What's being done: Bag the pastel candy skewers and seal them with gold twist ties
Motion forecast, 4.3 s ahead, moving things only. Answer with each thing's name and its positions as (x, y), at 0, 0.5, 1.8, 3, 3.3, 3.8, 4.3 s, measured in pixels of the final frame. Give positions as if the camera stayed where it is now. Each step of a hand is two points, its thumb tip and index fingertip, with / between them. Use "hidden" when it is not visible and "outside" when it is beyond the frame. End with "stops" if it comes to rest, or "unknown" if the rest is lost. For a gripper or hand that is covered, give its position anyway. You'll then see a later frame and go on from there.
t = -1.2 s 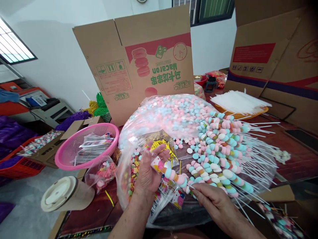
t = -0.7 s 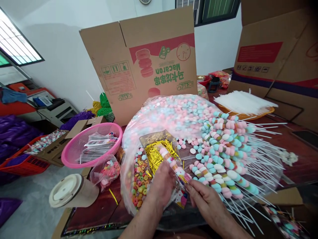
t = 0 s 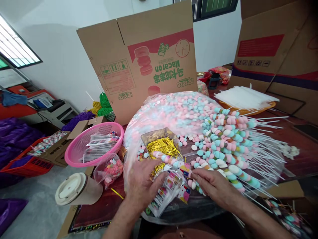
pastel candy skewer: (173, 162) (168, 170) hidden (152, 183) (155, 182) (164, 189) (159, 201)
printed clear candy bag: (173, 162) (168, 170) hidden (152, 186) (155, 185) (164, 192) (158, 205)
gold twist tie: hidden hidden hidden (174, 160) (160, 168) (165, 171) (164, 177)
left hand: (172, 177)/(169, 166) (172, 174)/(176, 177) unknown
right hand: (191, 176)/(195, 188) (182, 165)/(180, 158) (160, 158)/(163, 164) (172, 154)/(168, 157) (163, 169)/(165, 177) (167, 174)/(173, 180) (162, 185)/(168, 195)

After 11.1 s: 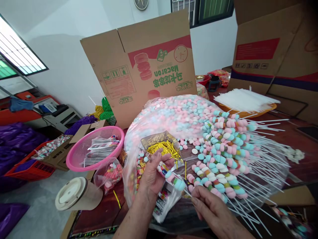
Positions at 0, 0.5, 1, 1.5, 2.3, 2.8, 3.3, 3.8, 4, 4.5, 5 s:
pastel candy skewer: (171, 177) (173, 175) (175, 174) (172, 174) (164, 167) (162, 168) (160, 170) (166, 167) (167, 166) (171, 160) (169, 178)
printed clear candy bag: (165, 171) (166, 170) (168, 165) (165, 169) (161, 163) (162, 168) (160, 170) (165, 166) (167, 166) (171, 160) (169, 178)
left hand: (158, 152)/(162, 152) (156, 153)/(166, 161) (166, 160)/(177, 163) (149, 150)/(156, 156) (165, 157)/(173, 168) (149, 147)/(152, 148) (142, 151)/(153, 157) (169, 157)/(176, 167) (169, 160)/(177, 165) (169, 195)/(170, 186) (173, 186)/(173, 189)
right hand: (194, 196)/(198, 208) (198, 196)/(197, 202) (190, 193)/(196, 207) (197, 200)/(190, 196) (185, 193)/(188, 208) (194, 197)/(189, 198) (188, 195)/(194, 213) (185, 187)/(190, 203) (187, 185)/(192, 202) (190, 182)/(195, 195) (183, 170)/(191, 179)

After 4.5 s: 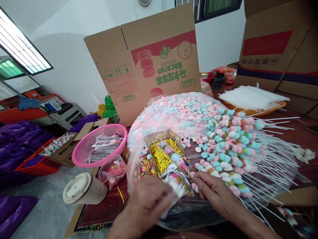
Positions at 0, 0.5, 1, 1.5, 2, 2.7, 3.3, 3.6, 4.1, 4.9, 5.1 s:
pastel candy skewer: (175, 157) (173, 175) (168, 196) (175, 200) (156, 193) (163, 199) (163, 199) (164, 208) (165, 203) (164, 198) (166, 198)
printed clear candy bag: (175, 157) (173, 175) (168, 196) (175, 200) (156, 193) (163, 199) (163, 199) (164, 208) (165, 203) (164, 198) (166, 198)
gold twist tie: (189, 171) (189, 171) (189, 171) (189, 171) (186, 167) (162, 178) (164, 178) (164, 182) (166, 179) stops
left hand: (173, 191)/(174, 183) (176, 182)/(176, 186) (181, 193)/(180, 199) (180, 209)/(179, 215) (166, 182)/(167, 188) (166, 181)/(170, 182) (163, 179)/(169, 186) (165, 185)/(169, 190) (165, 178)/(167, 181) (167, 180)/(169, 181) (169, 183)/(171, 179)
right hand: (194, 179)/(199, 192) (187, 167)/(194, 176) (173, 180)/(177, 189) (181, 204)/(179, 208) (189, 167)/(189, 171) (165, 183)/(155, 180) (168, 184)/(161, 166) (165, 190)/(164, 195) (166, 183)/(172, 192) (177, 184)/(171, 188) (173, 180)/(171, 185)

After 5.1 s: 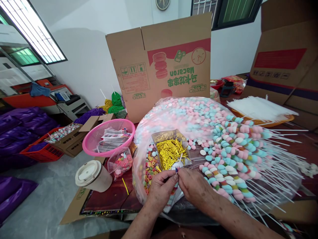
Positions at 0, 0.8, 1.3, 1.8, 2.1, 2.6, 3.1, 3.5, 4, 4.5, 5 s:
pastel candy skewer: (173, 190) (166, 160) (244, 174) hidden hidden hidden hidden hidden hidden hidden hidden
printed clear candy bag: (173, 190) (166, 160) (244, 174) hidden hidden hidden hidden hidden hidden hidden hidden
pastel candy skewer: hidden hidden hidden hidden hidden hidden hidden (232, 181) (242, 159) (210, 145) (225, 171)
printed clear candy bag: hidden hidden hidden (176, 182) (174, 182) (181, 168) (193, 172) (194, 169) (199, 174) (196, 171) (190, 168)
left hand: (178, 176)/(179, 173) (170, 175)/(168, 165) (196, 189)/(195, 190) (175, 177)/(170, 176) (171, 177)/(172, 174) (183, 173)/(182, 164) (194, 181)/(190, 180) (188, 174)/(190, 179) (188, 180)/(194, 177) (190, 177)/(190, 185) (179, 171)/(185, 170)
right hand: (181, 174)/(178, 179) (166, 187)/(172, 190) (214, 173)/(211, 168) unknown

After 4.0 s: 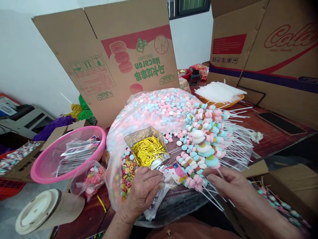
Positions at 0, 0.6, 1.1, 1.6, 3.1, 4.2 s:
pastel candy skewer: (205, 149) (177, 142) (193, 164) (183, 175) (147, 168) (145, 166)
printed clear candy bag: (170, 175) (167, 172) (161, 172) (163, 173) (149, 169) (147, 168)
left hand: (160, 184)/(166, 180) (162, 180)/(164, 188) (149, 178)/(156, 174) (156, 169)/(157, 167) (133, 149)/(136, 149) (138, 157)/(147, 157)
right hand: (206, 177)/(202, 178) (177, 161)/(189, 173) (216, 176)/(211, 173) (205, 181)/(209, 184) (170, 186)/(174, 199) (163, 182)/(168, 197)

